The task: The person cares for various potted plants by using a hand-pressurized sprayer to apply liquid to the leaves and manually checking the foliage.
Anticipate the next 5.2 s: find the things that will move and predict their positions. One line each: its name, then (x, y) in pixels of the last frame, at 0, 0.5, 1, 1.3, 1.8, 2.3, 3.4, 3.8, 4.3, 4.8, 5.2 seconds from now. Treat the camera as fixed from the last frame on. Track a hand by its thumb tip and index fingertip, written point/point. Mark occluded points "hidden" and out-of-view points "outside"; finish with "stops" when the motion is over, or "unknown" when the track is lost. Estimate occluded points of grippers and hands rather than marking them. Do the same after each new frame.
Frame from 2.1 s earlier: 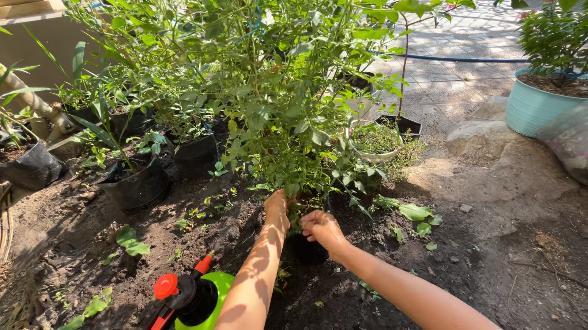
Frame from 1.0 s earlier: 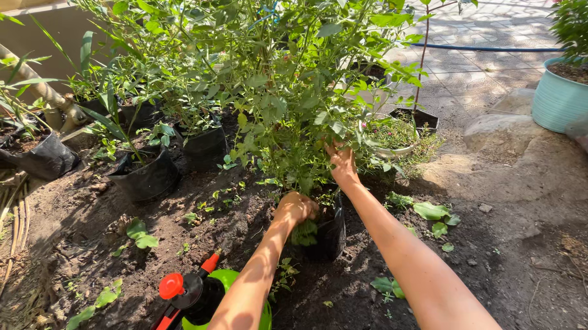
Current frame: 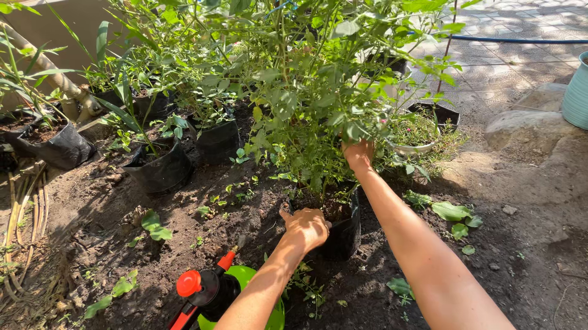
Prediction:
small leafy sprig: hidden (332, 218) (319, 294) stops
left hand: (326, 227)/(316, 232) (307, 230)/(303, 232) (290, 220)/(291, 197) (298, 225)/(301, 215) (304, 229)/(306, 204) (307, 229)/(310, 206) (281, 172)/(275, 166) (277, 153)/(272, 150) (274, 143)/(272, 151) (291, 163)/(291, 171) (309, 218)/(313, 221)
right hand: (342, 135)/(356, 133) (343, 204)/(344, 199) (345, 219)/(338, 213) (347, 198)/(339, 190) (345, 195)/(339, 186) (345, 188)/(340, 177) (321, 235)/(309, 238) (321, 240)/(313, 240) (327, 242)/(319, 243) (333, 245)/(327, 239) (360, 214)/(354, 210)

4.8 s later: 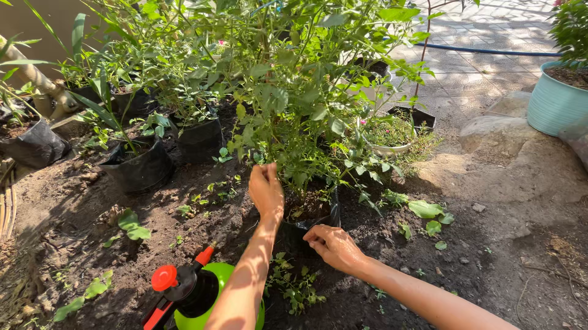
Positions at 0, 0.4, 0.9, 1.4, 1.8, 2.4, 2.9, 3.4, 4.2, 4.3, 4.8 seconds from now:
green pump sprayer with black and orange head: (202, 295) (202, 295) (202, 295) (202, 295) (202, 295) (202, 295) (202, 294) (202, 310) (199, 305) (203, 301) (196, 305)
left hand: (274, 164)/(274, 171) (291, 218)/(295, 221) (310, 223)/(312, 218) (243, 211)/(257, 190) (255, 226)/(245, 194) (191, 243)/(194, 238) (175, 268)/(156, 266) (180, 244)/(166, 222) (179, 249)/(172, 225) (190, 256)/(183, 235) (146, 222)/(144, 185)
right hand: (315, 244)/(308, 239) (341, 214)/(334, 210) (380, 195)/(377, 181) (325, 226)/(314, 215) (298, 228)/(290, 204) (298, 226)/(293, 204) (274, 229)/(270, 199) (264, 234)/(266, 214) (273, 234)/(273, 212) (274, 240)/(273, 219) (279, 238)/(276, 218)

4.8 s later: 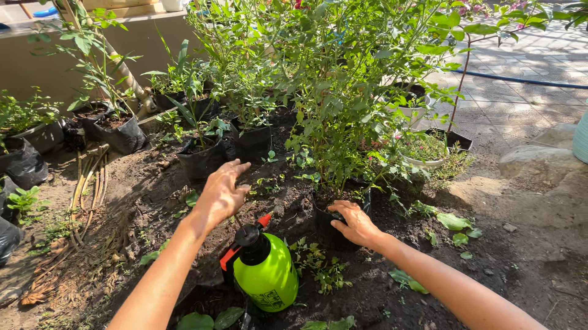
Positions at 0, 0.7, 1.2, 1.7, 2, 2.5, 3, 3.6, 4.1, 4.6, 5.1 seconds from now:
left hand: (248, 189)/(247, 163) (255, 216)/(257, 199) (260, 209)/(260, 218) (245, 199)/(248, 187) (260, 202)/(254, 202) (249, 197)/(251, 186) (268, 209)/(258, 200) (243, 182)/(242, 162) (263, 215)/(264, 220) (252, 197)/(248, 186) (263, 218)/(262, 219)

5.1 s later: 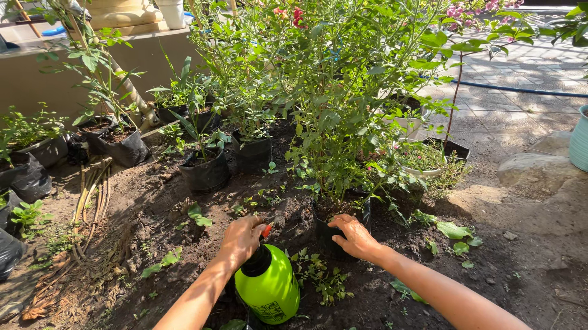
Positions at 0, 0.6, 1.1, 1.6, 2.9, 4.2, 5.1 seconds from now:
green pump sprayer with black and orange head: (266, 280) (263, 278) (266, 278) (268, 280) (266, 288) (277, 284) (285, 294)
left hand: (264, 226)/(264, 227) (267, 212)/(255, 212) (256, 220)/(260, 209) (269, 215)/(260, 209) (228, 253)/(243, 275) (265, 242)/(271, 242) (291, 232)/(297, 242)
right hand: (335, 239)/(331, 225) (335, 239)/(332, 226) (332, 242)/(328, 229) (337, 243)/(333, 230) (340, 269)/(333, 254) (305, 271)/(300, 262) (306, 265)/(312, 267)

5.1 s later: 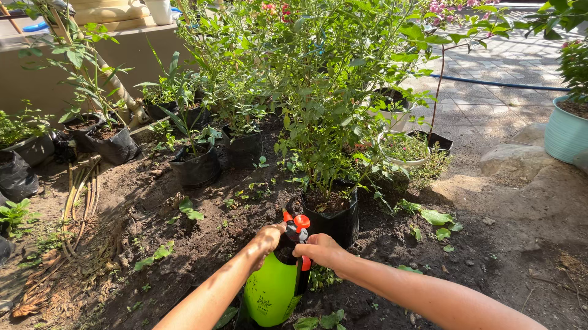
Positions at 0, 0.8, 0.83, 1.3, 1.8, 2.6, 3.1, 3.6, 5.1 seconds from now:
green pump sprayer with black and orange head: (276, 280) (354, 231) (358, 228) (426, 232) (432, 220) (438, 230) (440, 218) (414, 220) (362, 239)
left hand: (282, 221)/(287, 231) (346, 191)/(353, 184) (352, 193)/(359, 183) (371, 183)/(362, 171) (332, 155)/(326, 154) (332, 171)/(332, 167) (324, 186)/(324, 182) (326, 173)/(324, 164) (286, 188)/(291, 187)
right hand: (296, 251)/(301, 254) (373, 186)/(370, 196) (379, 183)/(376, 194) (452, 178)/(449, 186) (457, 167)/(455, 175) (446, 168)/(448, 180) (452, 159)/(456, 171) (422, 169)/(430, 168) (368, 178)/(367, 189)

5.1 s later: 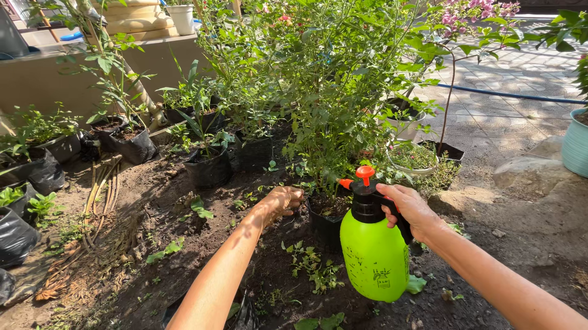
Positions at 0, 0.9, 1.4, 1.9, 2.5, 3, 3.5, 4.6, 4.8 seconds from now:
green pump sprayer with black and orange head: (373, 246) (294, 253) (272, 256) (272, 243) (296, 192) outside hidden hidden hidden
left hand: (298, 192)/(303, 191) (263, 216)/(268, 212) (245, 222)/(252, 221) (243, 221)/(248, 234) (265, 166)/(273, 166) outside outside unknown
right hand: (380, 185)/(378, 196) (298, 202)/(297, 213) (277, 207)/(278, 220) (273, 204)/(279, 228) (312, 165)/(316, 181) outside unknown

